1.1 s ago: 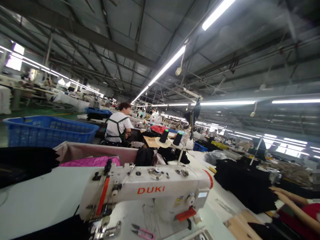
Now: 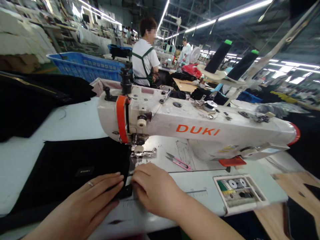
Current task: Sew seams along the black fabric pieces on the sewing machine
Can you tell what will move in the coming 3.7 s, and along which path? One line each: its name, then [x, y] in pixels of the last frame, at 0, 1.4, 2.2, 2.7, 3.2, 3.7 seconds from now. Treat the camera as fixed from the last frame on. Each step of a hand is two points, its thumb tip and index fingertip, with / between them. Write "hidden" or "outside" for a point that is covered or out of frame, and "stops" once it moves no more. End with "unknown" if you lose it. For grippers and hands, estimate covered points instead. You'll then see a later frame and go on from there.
black fabric piece with label: [75, 172] [90, 136] [86, 147] [89, 142] stops
left hand: [110, 202]/[125, 190] [115, 158]/[122, 159] [124, 162]/[129, 162] [125, 151]/[130, 156] [125, 149]/[131, 154] [124, 152]/[129, 154]
right hand: [134, 186]/[131, 189] [141, 156]/[141, 160] [133, 165]/[131, 167] [137, 160]/[134, 162] stops

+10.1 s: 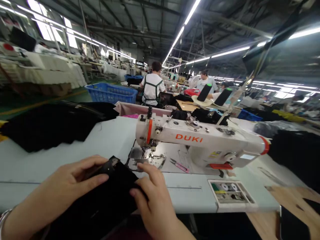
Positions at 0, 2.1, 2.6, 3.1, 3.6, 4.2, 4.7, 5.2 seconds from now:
black fabric piece with label: [100, 203] [103, 159] [105, 156] [106, 158] [105, 159] [106, 162] stops
right hand: [132, 193]/[132, 189] [141, 169]/[138, 169] [142, 168]/[137, 167] [143, 168]/[138, 168] [140, 171]/[135, 171] [141, 170]/[136, 170] [142, 172]/[136, 172] [141, 173]/[135, 172]

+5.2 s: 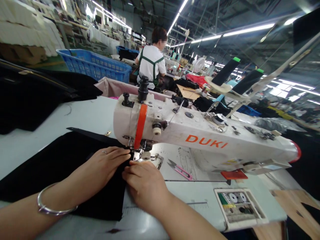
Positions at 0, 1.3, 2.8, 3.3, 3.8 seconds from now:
black fabric piece with label: [70, 167] [74, 170] [80, 161] [86, 152] [88, 149]
left hand: [115, 164]/[131, 157] [90, 208]/[121, 202] [106, 197]/[127, 191] unknown
right hand: [126, 180]/[119, 178] [111, 236]/[118, 231] [114, 214]/[119, 213] [122, 202]/[121, 200] [123, 198]/[121, 190]

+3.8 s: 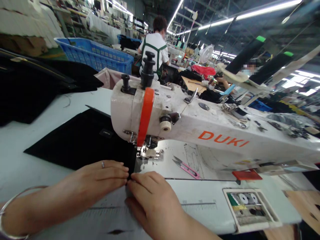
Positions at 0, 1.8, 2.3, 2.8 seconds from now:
black fabric piece with label: [87, 143] [104, 117] [84, 146] [55, 190]
pink thread snips: [186, 168] [184, 158] [182, 165] [179, 172]
left hand: [103, 181]/[127, 185] [128, 129]/[132, 131] unknown
right hand: [126, 197]/[124, 188] [185, 159]/[180, 154] [147, 146]/[149, 151] [171, 172]/[171, 168]

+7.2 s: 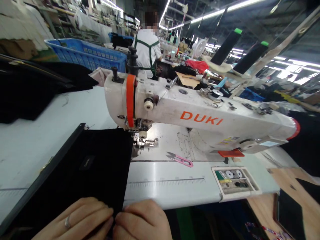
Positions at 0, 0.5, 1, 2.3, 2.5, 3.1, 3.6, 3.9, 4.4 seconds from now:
black fabric piece with label: [84, 178] [92, 155] [98, 138] [101, 117] [100, 117] [93, 150] [84, 187] [84, 183] [72, 170]

